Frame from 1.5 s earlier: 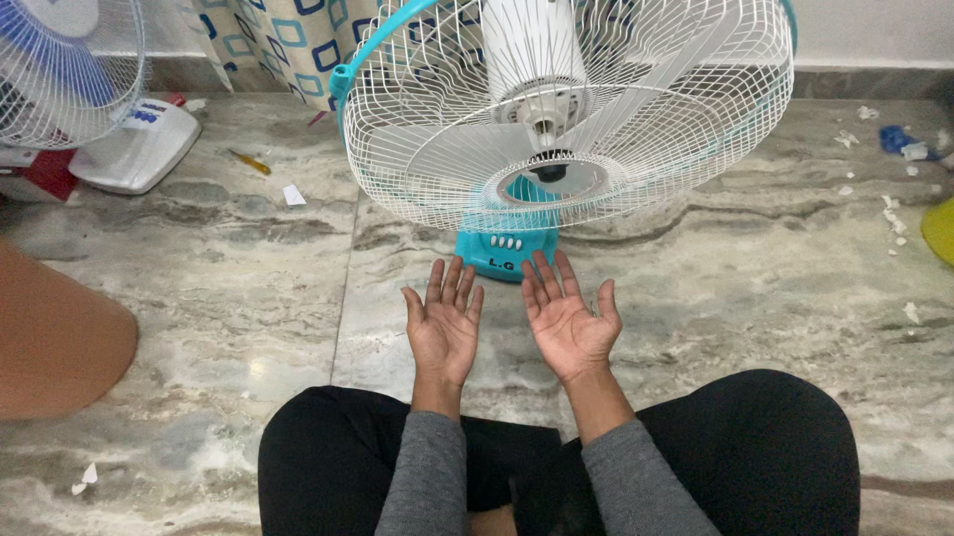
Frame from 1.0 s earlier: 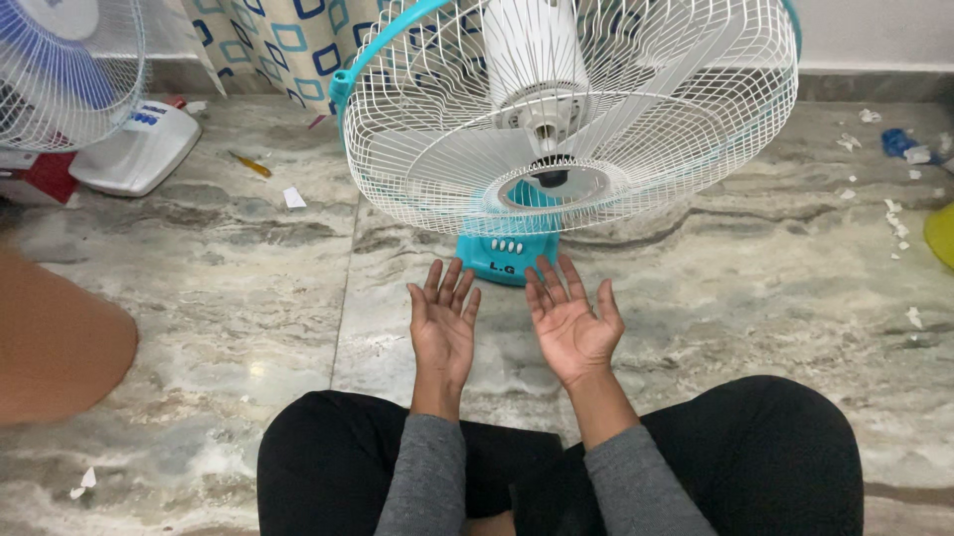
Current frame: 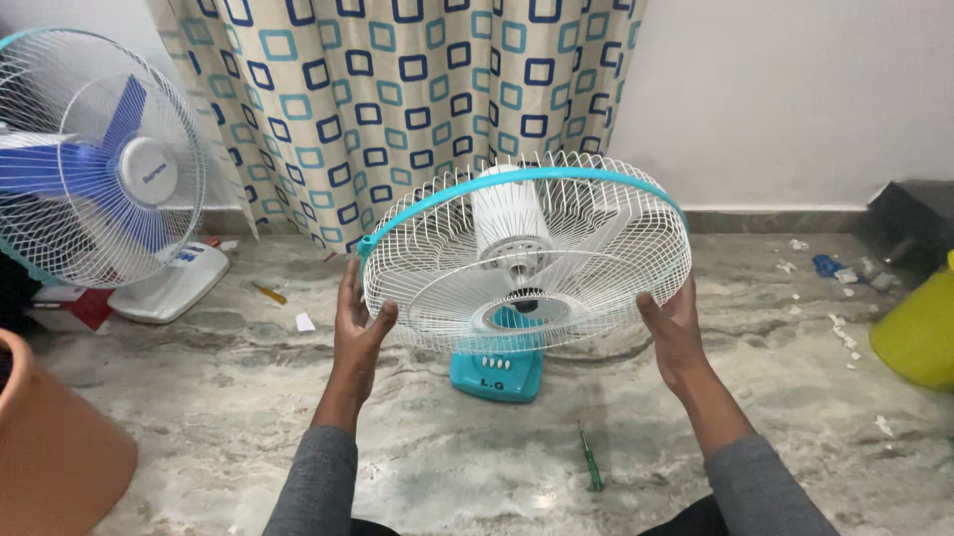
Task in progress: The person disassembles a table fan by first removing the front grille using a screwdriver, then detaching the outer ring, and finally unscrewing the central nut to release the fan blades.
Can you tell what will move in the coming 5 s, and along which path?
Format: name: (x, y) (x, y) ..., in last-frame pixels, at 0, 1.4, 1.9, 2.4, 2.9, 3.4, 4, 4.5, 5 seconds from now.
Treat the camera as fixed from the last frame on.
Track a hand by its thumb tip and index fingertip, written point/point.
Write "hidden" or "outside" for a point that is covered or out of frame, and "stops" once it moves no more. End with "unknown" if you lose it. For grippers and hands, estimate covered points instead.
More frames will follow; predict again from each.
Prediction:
teal and white table fan: (522, 274) (520, 273) (519, 274) (518, 264) (528, 278) (508, 257) (461, 271) (463, 323) (485, 319)
left hand: (397, 301)/(354, 260) (414, 312)/(366, 260) (409, 300)/(366, 251) (415, 289)/(393, 244) (419, 290)/(392, 241) (393, 282)/(367, 242) (363, 326)/(336, 295) (389, 400)/(360, 392) (426, 402)/(399, 389)
right hand: (642, 296)/(665, 255) (633, 300)/(670, 253) (605, 327)/(644, 315) (514, 376)/(522, 388) (498, 368)/(530, 390) (521, 373)/(532, 370) (595, 342)/(618, 332) (612, 321)/(637, 303) (633, 306)/(655, 290)

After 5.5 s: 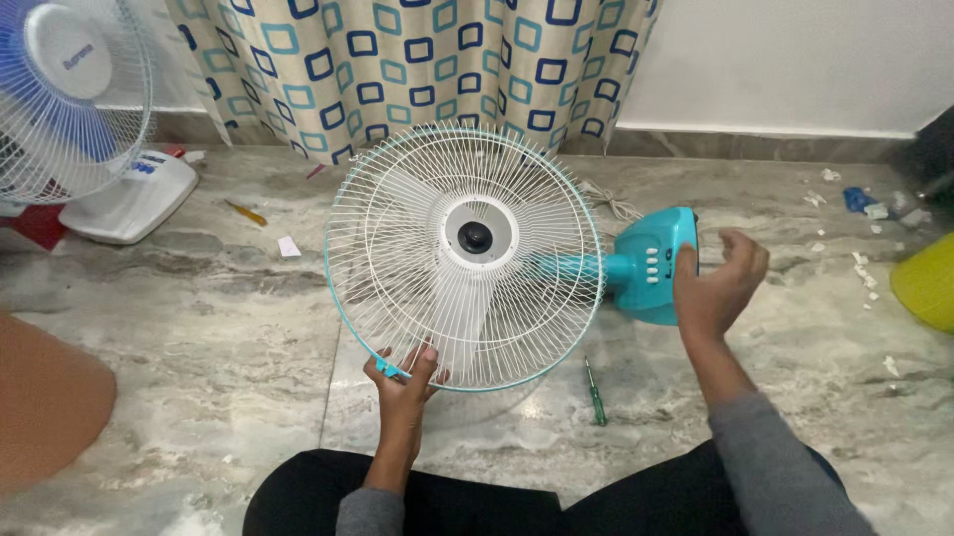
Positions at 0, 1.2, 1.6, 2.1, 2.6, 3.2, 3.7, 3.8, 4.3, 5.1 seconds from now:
teal and white table fan: (489, 258) (505, 261) (508, 282) (505, 274) (512, 285) (521, 294) (517, 291) (516, 283) (514, 280) (523, 286)
green screwdriver: (593, 392) (606, 378) (644, 367) (652, 362) (644, 405) (636, 418) (630, 487) (589, 494) (505, 506) (576, 473)
left hand: (432, 353)/(388, 345) (420, 358)/(393, 324) (465, 415)/(429, 383) (429, 392)/(414, 362) (471, 403)/(445, 372) (491, 422)/(468, 384) (492, 417)/(471, 385) (491, 416)/(471, 377) (484, 407)/(465, 377) (500, 416)/(450, 381)
right hand: (686, 251)/(716, 242) (610, 349)/(602, 361) (625, 341)/(618, 350) (633, 327)/(627, 334) (660, 367)/(640, 378) (620, 377)/(600, 375) (643, 462)/(618, 471) (568, 497)/(569, 491) (501, 514)/(494, 498) (600, 460)/(580, 470)

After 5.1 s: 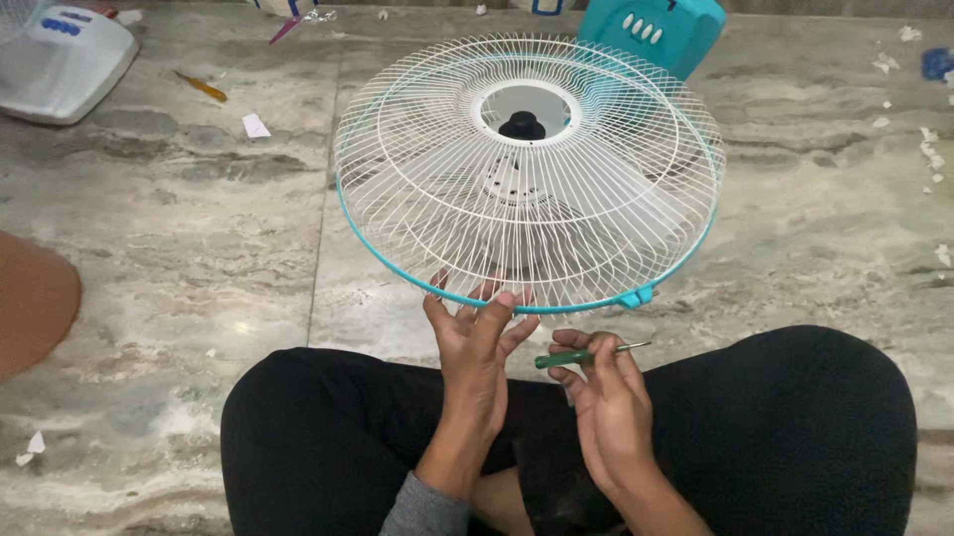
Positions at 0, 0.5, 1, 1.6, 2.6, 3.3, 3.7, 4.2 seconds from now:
green screwdriver: (587, 354) (628, 376) (584, 387) (578, 385) (537, 346) (502, 357) (511, 357) (524, 354)
left hand: (505, 298)/(447, 267) (493, 292)/(482, 265) (504, 310)/(491, 267) (510, 306)/(477, 263) (546, 350)/(542, 339) (512, 360)/(505, 350) (516, 362)/(511, 354) (533, 354)/(522, 348)
right hand: (611, 342)/(589, 353) (628, 372)/(616, 346) (586, 386)/(584, 362) (599, 368)/(581, 367) (666, 254)/(638, 245) (625, 257)/(594, 243) (636, 264)/(610, 246) (631, 266)/(600, 248)

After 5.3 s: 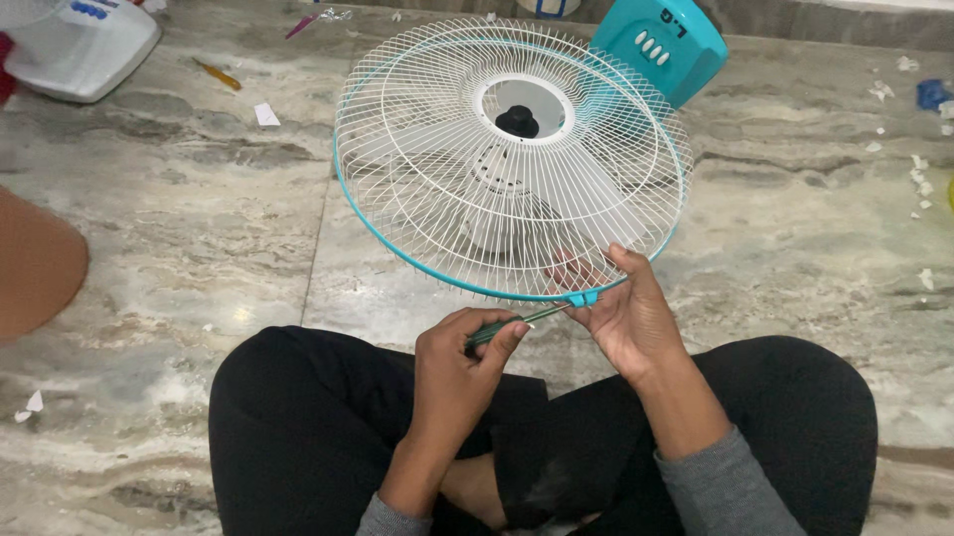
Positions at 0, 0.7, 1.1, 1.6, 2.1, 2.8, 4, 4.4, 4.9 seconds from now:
green screwdriver: (511, 323) (514, 321) (510, 318) (512, 321) (512, 321) (511, 318) (551, 349) (575, 406) (596, 363)
left hand: (524, 328)/(511, 318) (529, 327)/(513, 315) (520, 322)/(507, 313) (522, 324)/(510, 312) (524, 323)/(511, 313) (524, 323)/(511, 311) (552, 367)/(558, 316) (316, 127)/(305, 129) (360, 114)/(380, 122)
right hand: (614, 247)/(587, 237) (612, 247)/(585, 238) (614, 245)/(585, 233) (610, 244)/(587, 231) (613, 244)/(589, 231) (612, 243)/(588, 231) (575, 299)/(560, 301) (562, 290)/(568, 292) (609, 245)/(596, 243)

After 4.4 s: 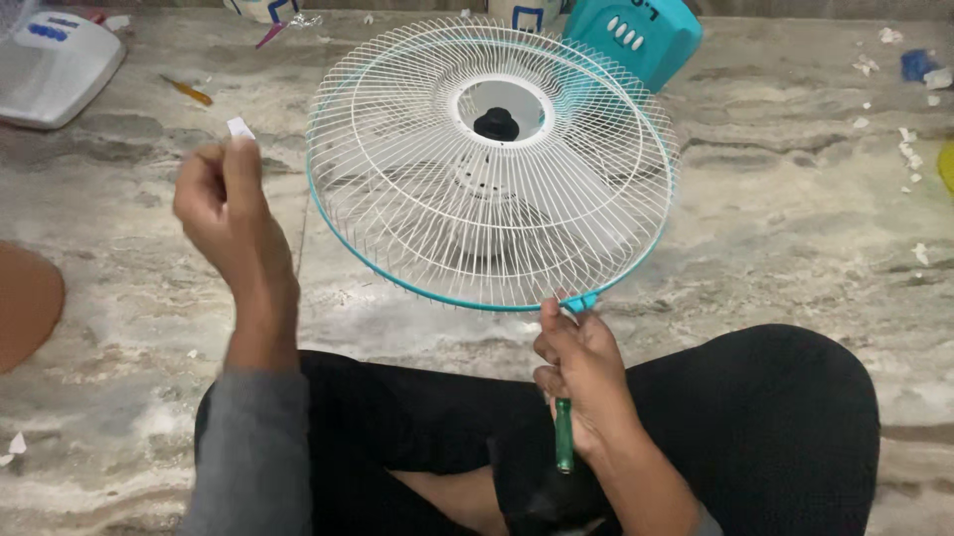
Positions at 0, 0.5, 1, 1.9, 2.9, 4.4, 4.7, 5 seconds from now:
teal and white table fan: (504, 144) (492, 137) (437, 191) (390, 237) (404, 229) stops
green screwdriver: (563, 417) (582, 371) (637, 291) (606, 319) (648, 273) (640, 286) (634, 287) (630, 272)
left hand: (273, 148)/(266, 149) (324, 130)/(349, 135) (379, 332)/(341, 317) (609, 228)/(597, 208) (603, 219)/(608, 206) stops
right hand: (543, 298)/(551, 299) (587, 250)/(576, 247) (639, 179)/(593, 194) (618, 253)/(590, 233) (647, 289)/(644, 274) (634, 284)/(642, 270) (622, 287)/(642, 268) (643, 284)/(635, 262)

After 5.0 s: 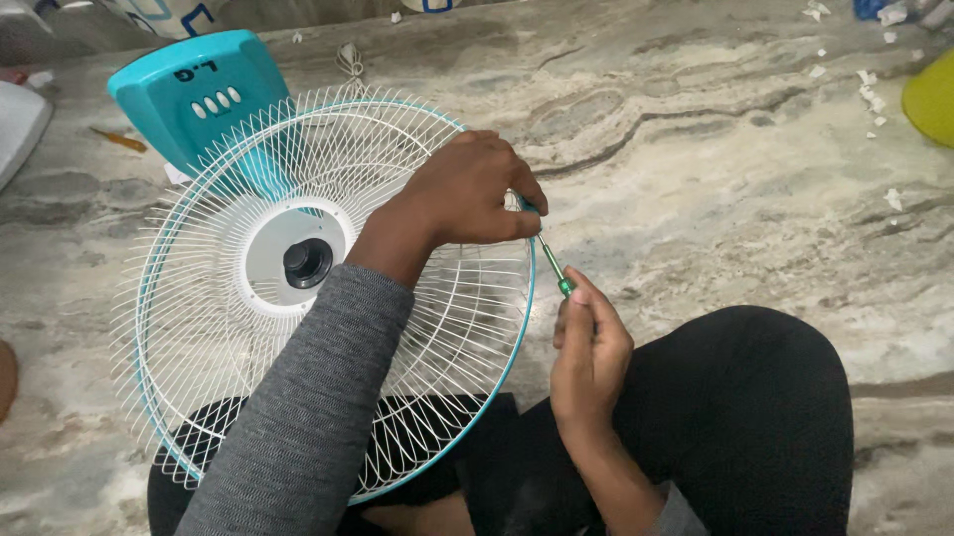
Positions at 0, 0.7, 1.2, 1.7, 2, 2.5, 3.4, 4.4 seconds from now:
left hand: (529, 228)/(533, 212) (528, 199)/(532, 209) (530, 201)/(533, 213) (532, 203)/(534, 215) (530, 205)/(532, 216) (535, 203)/(531, 210) (537, 202)/(532, 207) (529, 253)/(531, 217)
right hand: (573, 290)/(567, 267) (555, 290)/(561, 271) (569, 300)/(537, 298) (546, 298)/(556, 274) (553, 299)/(568, 274) (570, 286)/(543, 290) (568, 291)/(561, 276) (556, 294)/(543, 297)

